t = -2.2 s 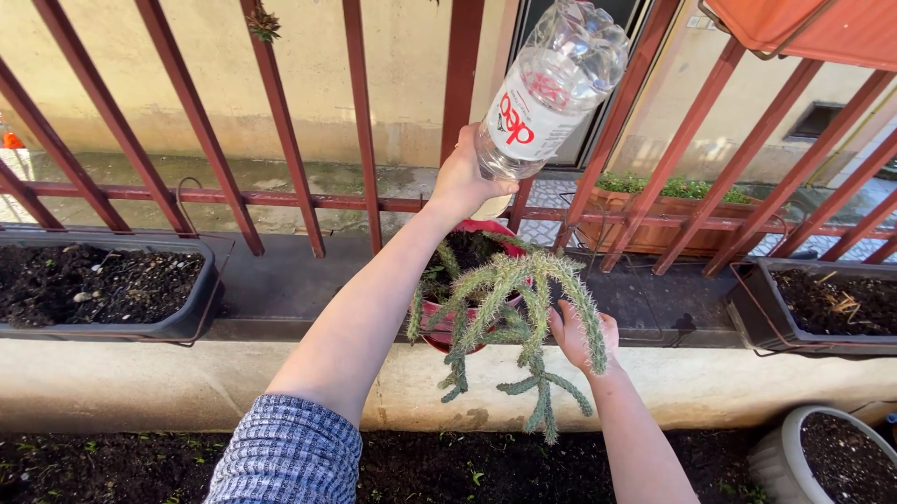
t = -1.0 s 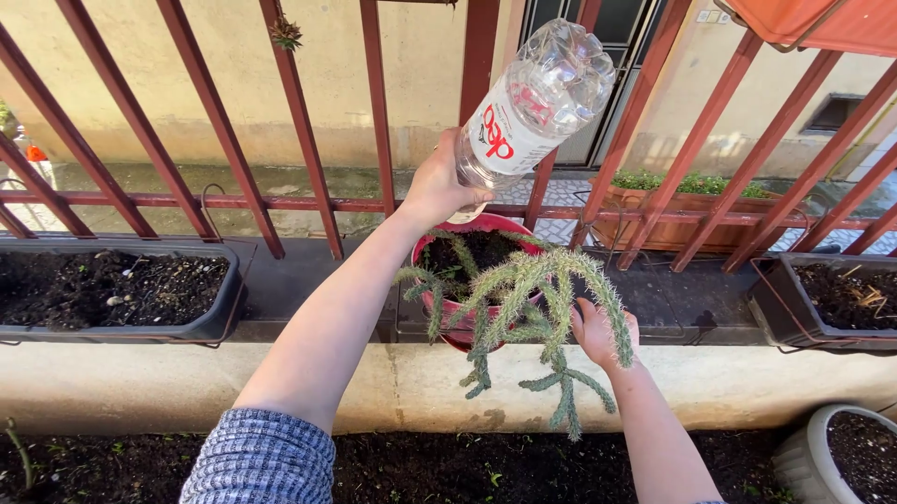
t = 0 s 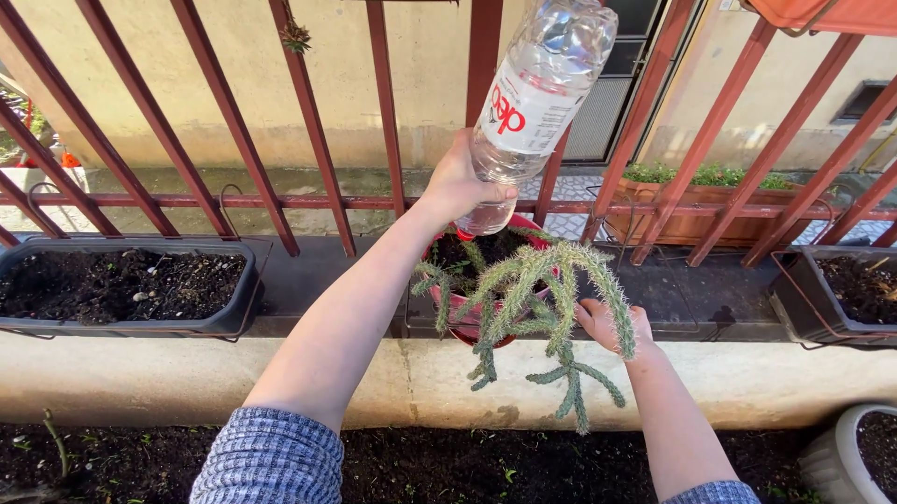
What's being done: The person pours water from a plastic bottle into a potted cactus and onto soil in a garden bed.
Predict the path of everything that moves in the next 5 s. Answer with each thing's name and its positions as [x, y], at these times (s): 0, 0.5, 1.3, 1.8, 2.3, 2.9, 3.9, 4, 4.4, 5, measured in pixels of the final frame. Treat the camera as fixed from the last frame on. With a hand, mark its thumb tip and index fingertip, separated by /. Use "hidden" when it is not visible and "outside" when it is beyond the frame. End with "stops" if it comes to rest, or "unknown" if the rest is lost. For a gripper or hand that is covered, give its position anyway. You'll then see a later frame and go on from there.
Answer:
clear plastic bottle with red cap: [533, 106] [557, 113] [565, 107] [552, 111] [537, 110] [514, 116] [584, 104] [587, 104] [578, 108] [540, 108]
left hand: [524, 196]/[488, 138] [546, 194]/[513, 139] [555, 187]/[518, 130] [532, 191]/[498, 127] [514, 192]/[479, 128] [491, 203]/[456, 139] [572, 189]/[533, 132] [576, 189]/[538, 133] [566, 188]/[527, 131] [516, 191]/[480, 126]
right hand: [575, 303]/[582, 303] [568, 287]/[599, 310] [573, 295]/[598, 310] [585, 297]/[598, 292] [592, 314]/[599, 299] stops

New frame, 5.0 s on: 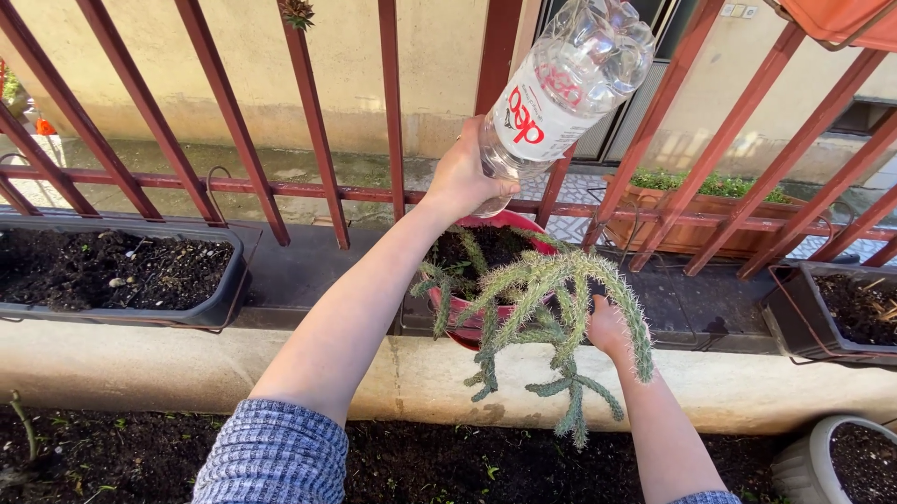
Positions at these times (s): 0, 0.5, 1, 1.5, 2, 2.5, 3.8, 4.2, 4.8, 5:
clear plastic bottle with red cap: [555, 106] [536, 118] [544, 114] [590, 115] [588, 109] [565, 105] [385, 296] [404, 446] outside outside
left hand: [525, 192]/[491, 121] [505, 208]/[470, 133] [528, 212]/[491, 147] [574, 206]/[537, 147] [552, 197]/[523, 134] [530, 194]/[498, 124] [365, 391]/[301, 304] [371, 488]/[343, 426] outside/[359, 479] outside/[346, 496]
right hand: [584, 315]/[593, 302] [585, 313]/[592, 299] [579, 310]/[589, 300] [572, 303]/[590, 297] [574, 309]/[590, 301] [572, 309]/[587, 303] [612, 313]/[614, 300] [638, 394]/[630, 374] outside outside

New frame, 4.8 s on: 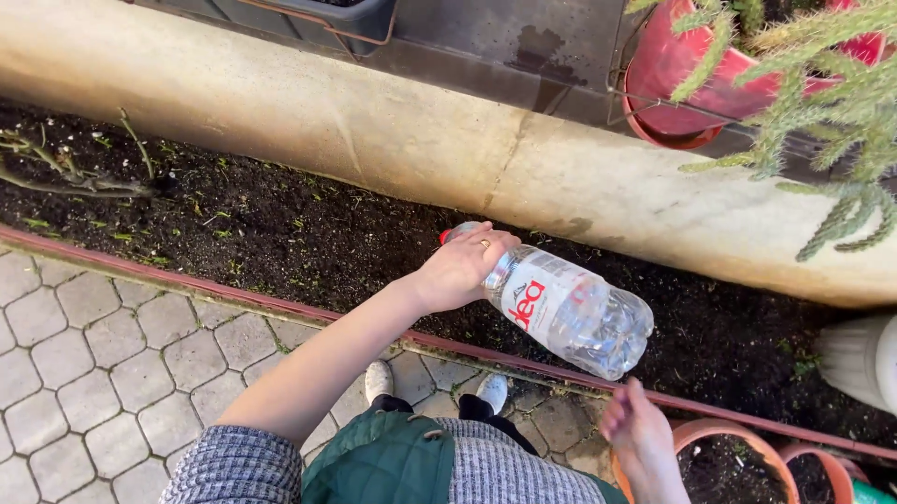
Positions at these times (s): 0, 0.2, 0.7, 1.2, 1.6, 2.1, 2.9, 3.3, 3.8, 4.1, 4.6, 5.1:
clear plastic bottle with red cap: [551, 300] [532, 318] [449, 368] [518, 360] [505, 329] [543, 333] [566, 341] [547, 335] [565, 328] [563, 326] [581, 320] [540, 327]
left hand: [501, 301]/[516, 243] [471, 299]/[501, 254] [439, 316]/[473, 299] [491, 338]/[476, 346] [539, 326]/[498, 340] [511, 314]/[486, 319] [434, 283]/[422, 289] [447, 292]/[435, 298] [458, 302]/[448, 307] [447, 293]/[438, 299] [438, 291]/[431, 299] [434, 289]/[430, 298]
right hand: [633, 379]/[617, 396] [553, 334]/[552, 336] [471, 328]/[435, 339] [526, 330]/[512, 344] [513, 290]/[498, 318] [543, 304]/[535, 328] [546, 360]/[571, 324] [521, 335]/[558, 319] [540, 345]/[574, 313] [541, 344]/[567, 309] [565, 322]/[581, 299] [531, 347]/[539, 307]

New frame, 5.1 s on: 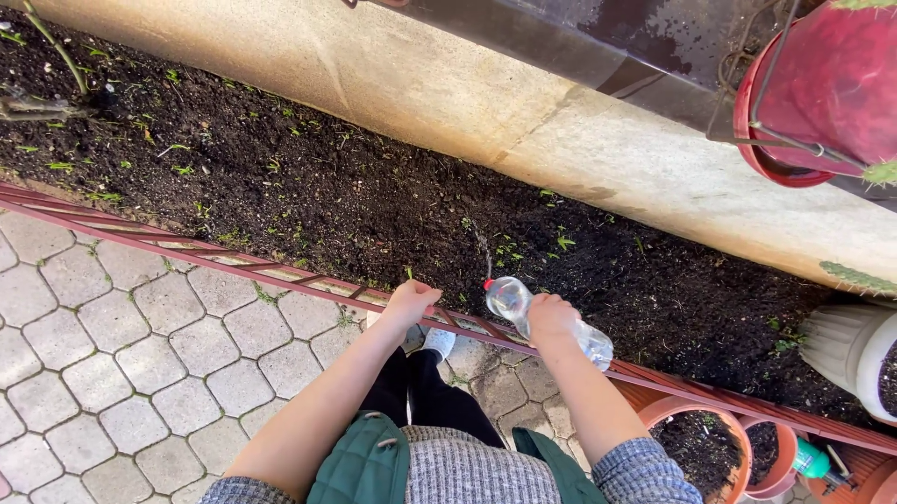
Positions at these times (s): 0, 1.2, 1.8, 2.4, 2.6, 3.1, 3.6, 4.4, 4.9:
clear plastic bottle with red cap: [548, 323] [615, 310] [536, 289] [573, 347] [566, 350] [567, 350] [534, 352] [519, 342] [525, 361]
left hand: [438, 293]/[431, 298] [442, 292]/[434, 294] [435, 293]/[428, 295] [440, 294]/[432, 296] [442, 294]/[434, 296] [445, 293]/[435, 295] [476, 320]/[465, 322] [551, 357]/[508, 355] [553, 379]/[509, 365]
right hand: [535, 343]/[549, 301] [597, 327]/[619, 286] [528, 303]/[537, 265] [561, 327]/[566, 319] [553, 331]/[560, 323] [555, 336]/[562, 324] [518, 352]/[554, 334] [553, 326]/[505, 338] [506, 355]/[525, 361]

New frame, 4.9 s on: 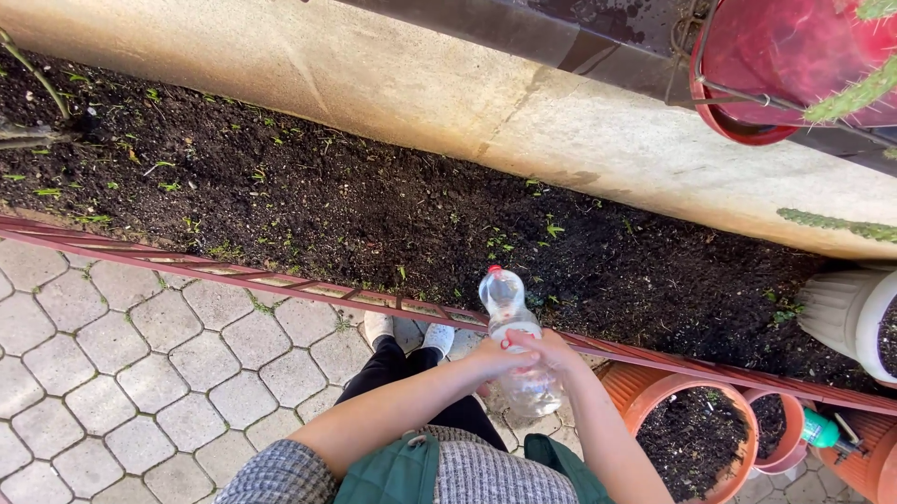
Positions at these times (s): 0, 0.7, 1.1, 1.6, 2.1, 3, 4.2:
clear plastic bottle with red cap: [517, 343] [556, 316] [575, 334] [583, 345] [575, 340] [597, 346] [572, 336]
left hand: [545, 357]/[502, 348] [494, 334]/[471, 333] [488, 330]/[469, 329] [481, 319]/[464, 322] [475, 316]/[459, 319] [455, 303]/[440, 307] [435, 300]/[424, 304]
right hand: [497, 337]/[518, 344] [544, 332]/[556, 291] [561, 349]/[576, 314] [571, 359]/[590, 330] [562, 354]/[584, 327] [586, 344]/[605, 327] [558, 346]/[581, 324]

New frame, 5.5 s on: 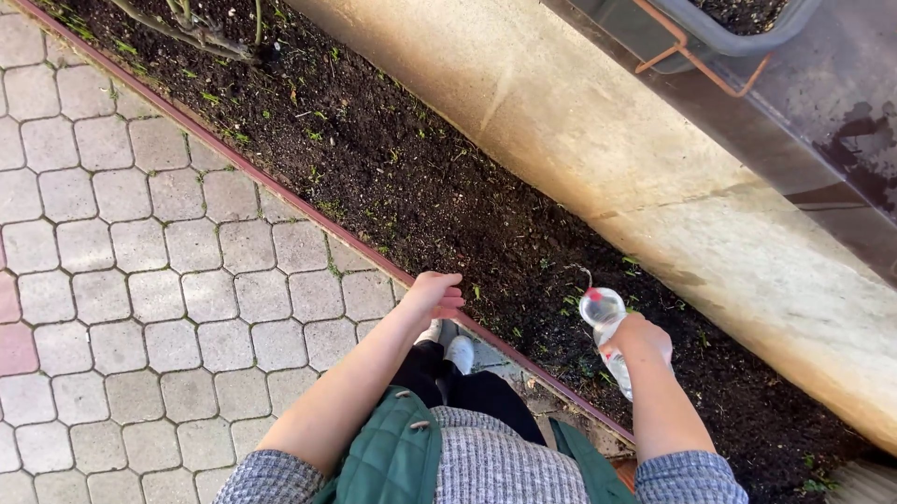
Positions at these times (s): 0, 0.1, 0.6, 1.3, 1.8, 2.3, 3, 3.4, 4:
clear plastic bottle with red cap: [617, 343] [607, 333] [566, 280] [538, 265] [460, 226] [515, 276] [475, 216] [386, 149] [342, 141]
left hand: [461, 274]/[447, 281] [454, 274]/[442, 281] [445, 278]/[433, 283] [349, 212]/[348, 222] [259, 164]/[268, 180] [251, 148]/[259, 166] [247, 117]/[257, 139] [203, 80]/[218, 107] [172, 46]/[187, 73]
right hand: [604, 356]/[635, 332] [592, 343]/[622, 319] [556, 290]/[584, 266] [527, 276]/[544, 258] [446, 239]/[473, 214] [498, 286]/[523, 275] [462, 222]/[486, 210] [373, 152]/[403, 142] [319, 140]/[366, 143]

